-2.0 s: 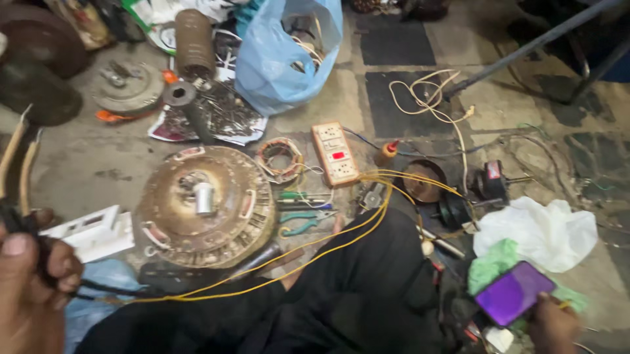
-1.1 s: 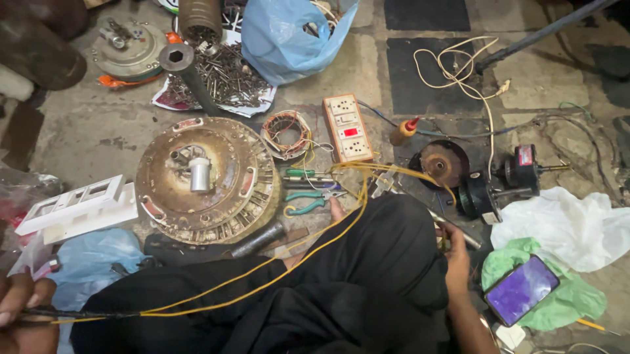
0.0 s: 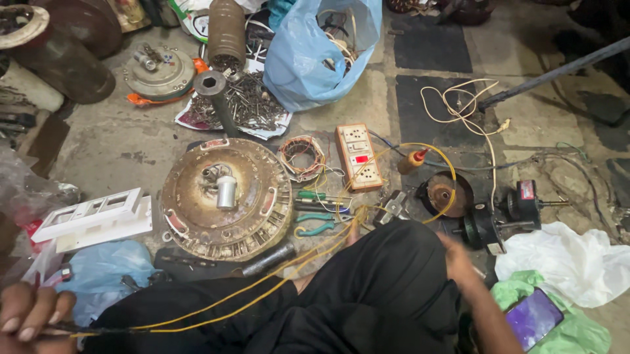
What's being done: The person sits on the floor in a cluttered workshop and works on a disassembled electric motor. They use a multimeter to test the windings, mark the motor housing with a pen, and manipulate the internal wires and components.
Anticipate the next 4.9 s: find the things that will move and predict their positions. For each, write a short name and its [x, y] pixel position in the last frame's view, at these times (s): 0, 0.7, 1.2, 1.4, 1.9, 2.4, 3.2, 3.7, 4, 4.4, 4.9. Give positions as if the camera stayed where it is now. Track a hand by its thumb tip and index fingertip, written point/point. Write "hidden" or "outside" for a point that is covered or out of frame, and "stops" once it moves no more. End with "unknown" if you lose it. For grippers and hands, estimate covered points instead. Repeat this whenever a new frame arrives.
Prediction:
pair of test probes with yellow leads: [49, 326] [83, 256] [115, 267] [118, 269] [121, 266] [128, 259] [158, 232] [208, 246] [123, 251] [211, 224] [209, 245]
left hand: outside/[3, 338] [48, 254]/[64, 252] [103, 275]/[120, 275] [106, 274]/[123, 269] [113, 268]/[128, 264] [124, 266]/[132, 261] [170, 248]/[169, 233] [183, 257]/[188, 246] [126, 256]/[136, 240] [159, 253]/[156, 233] [174, 249]/[180, 238]
right hand: [428, 243]/[427, 232] [489, 135]/[500, 134] [366, 161]/[374, 153] [367, 159]/[374, 148] [376, 172]/[376, 175] [368, 169]/[369, 171] [359, 139]/[349, 143] [240, 257]/[239, 243] [291, 221]/[282, 215] [278, 236]/[274, 225] [233, 253]/[233, 247]

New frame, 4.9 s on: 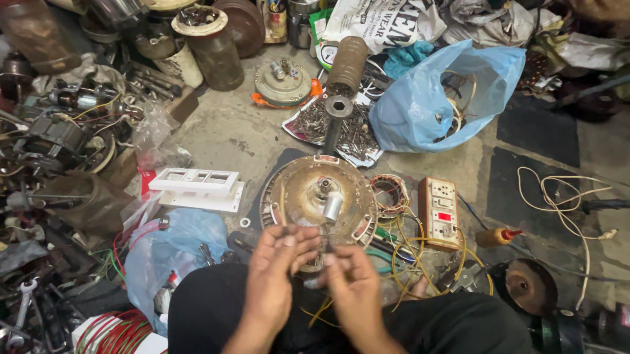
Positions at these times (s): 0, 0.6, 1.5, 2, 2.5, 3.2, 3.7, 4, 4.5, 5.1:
pair of test probes with yellow leads: [313, 246] [265, 173] [271, 172] [272, 172] [257, 177] [255, 181] [254, 182] [254, 183] [248, 182] [254, 182]
yellow screwdriver: hidden hidden [413, 187] [510, 139] [422, 255] [404, 239] [347, 223] [340, 211] [339, 204] [336, 191]
left hand: [289, 239]/[294, 231] [268, 172]/[265, 167] [276, 177]/[275, 171] [277, 178]/[274, 171] [261, 179]/[260, 174] [257, 182]/[258, 180] [251, 181]/[257, 180] [253, 183]/[255, 175] [249, 185]/[252, 177] [258, 182]/[256, 179]
right hand: [328, 261]/[328, 255] [326, 218]/[346, 184] [406, 190]/[409, 173] [503, 160]/[501, 152] [422, 255]/[412, 253] [398, 250]/[393, 249] [345, 239]/[346, 228] [342, 222]/[344, 219] [340, 214]/[341, 220] [344, 188]/[342, 212]

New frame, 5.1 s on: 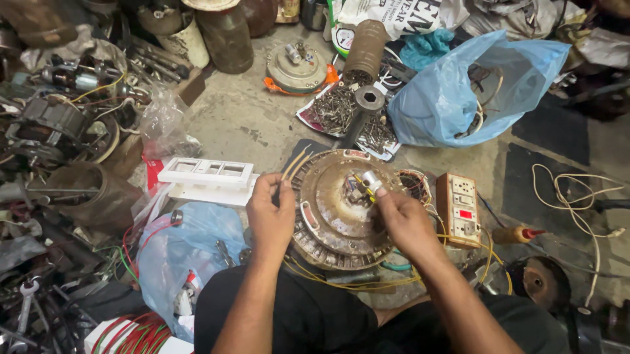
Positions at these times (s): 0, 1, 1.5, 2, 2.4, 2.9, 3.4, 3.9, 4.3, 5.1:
pair of test probes with yellow leads: [283, 181] [446, 189] [447, 196] [444, 197] [448, 195] [450, 196] [448, 196] stops
round rusty fan motor with capacitor: [352, 200] [466, 198] [460, 199] [460, 201] [460, 199] [462, 200] [459, 201] [457, 202] [455, 202] [449, 206]
yellow screwdriver: [370, 194] [510, 191] [507, 193] [507, 195] [507, 193] [507, 194] [505, 194] [501, 196] [499, 196] [494, 198]
left hand: [288, 182]/[285, 178] [451, 190]/[445, 188] [456, 194]/[444, 195] [455, 196]/[439, 196] [458, 196]/[445, 196] [462, 197]/[450, 195] [458, 197]/[447, 197] [458, 196]/[447, 197] [456, 196]/[445, 197] [452, 195]/[444, 196]
right hand: [381, 191]/[375, 216] [532, 191]/[507, 210] [528, 194]/[507, 214] [526, 194]/[504, 213] [525, 192]/[503, 211] [525, 193]/[504, 211] [523, 194]/[503, 212] [519, 196]/[498, 215] [517, 196]/[497, 213] [512, 199]/[491, 217]

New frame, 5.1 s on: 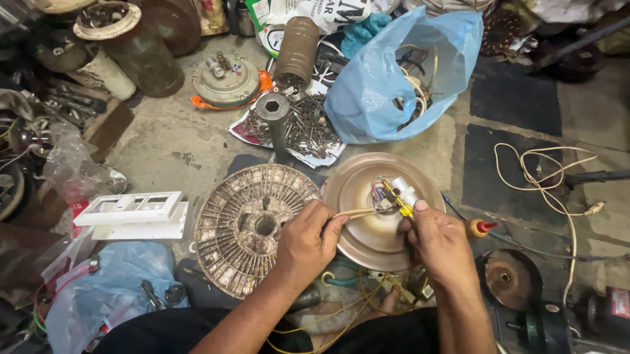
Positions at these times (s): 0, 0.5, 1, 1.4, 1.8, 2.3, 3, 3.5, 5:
pair of test probes with yellow leads: [335, 217] [335, 213] [334, 211] [338, 206] [339, 206] [340, 202] [338, 207] [336, 207] [333, 210]
left hand: [343, 215]/[334, 218] [344, 211]/[338, 212] [342, 211]/[335, 209] [343, 207]/[339, 201] [346, 207]/[341, 202] [343, 204]/[337, 199] [343, 207]/[338, 205] stops

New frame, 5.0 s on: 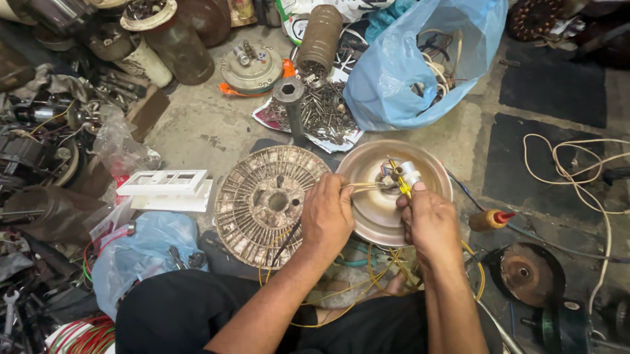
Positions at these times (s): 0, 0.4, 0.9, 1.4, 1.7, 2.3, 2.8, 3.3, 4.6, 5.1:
pair of test probes with yellow leads: [344, 189] [342, 189] [341, 189] [344, 189] [342, 188] [340, 189] [341, 189] [341, 190] [201, 197] [199, 192]
round rusty fan motor with capacitor: [394, 192] [391, 192] [391, 192] [392, 191] [393, 190] [390, 191] [389, 190] [388, 192] [344, 197] [270, 201]
yellow screwdriver: [404, 185] [403, 185] [402, 185] [403, 185] [403, 184] [400, 183] [400, 183] [400, 184] [355, 192] [278, 191]
left hand: [349, 188]/[344, 184] [348, 189]/[344, 185] [349, 189]/[343, 184] [347, 190]/[343, 185] [347, 188]/[342, 183] [345, 190]/[341, 187] [345, 191]/[341, 187] [343, 192]/[339, 189] [203, 196]/[217, 198] [196, 192]/[215, 189]
right hand: [419, 183]/[401, 205] [418, 182]/[400, 204] [419, 184]/[401, 206] [419, 184]/[401, 205] [418, 183]/[400, 204] [416, 183]/[398, 205] [417, 182]/[397, 204] [416, 183]/[397, 205] [373, 188]/[356, 213] [294, 188]/[288, 213]

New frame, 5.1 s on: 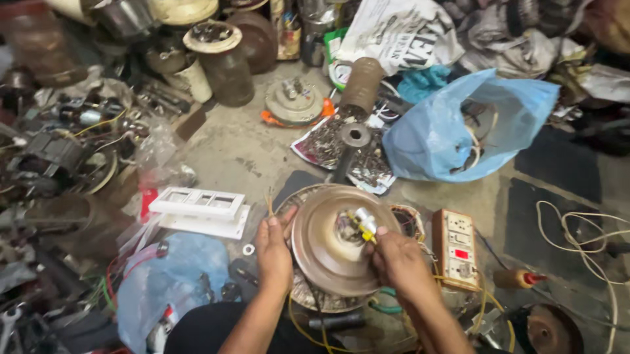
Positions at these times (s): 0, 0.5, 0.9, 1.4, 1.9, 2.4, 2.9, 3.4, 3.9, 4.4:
round rusty fan motor with capacitor: [346, 239] [333, 236] [338, 235] [345, 237] stops
yellow screwdriver: [365, 231] [340, 227] [356, 237] [495, 258] [496, 246] [508, 251] [445, 277] [395, 320] stops
left hand: [272, 219]/[286, 218] [266, 218]/[278, 216] [271, 218]/[284, 213] [277, 216]/[290, 214] [278, 215]/[289, 214] [343, 269]/[340, 256] [414, 343]/[416, 322] [310, 254]/[291, 229] [317, 253]/[298, 226] [299, 243]/[290, 232]
right hand: [383, 231]/[371, 254] [355, 229]/[351, 251] [363, 249]/[365, 263] [476, 263]/[498, 260] [486, 253]/[490, 264] [510, 258]/[514, 259] [446, 276]/[444, 272] [406, 281]/[404, 280] [400, 285]/[398, 266] [406, 283]/[403, 270]

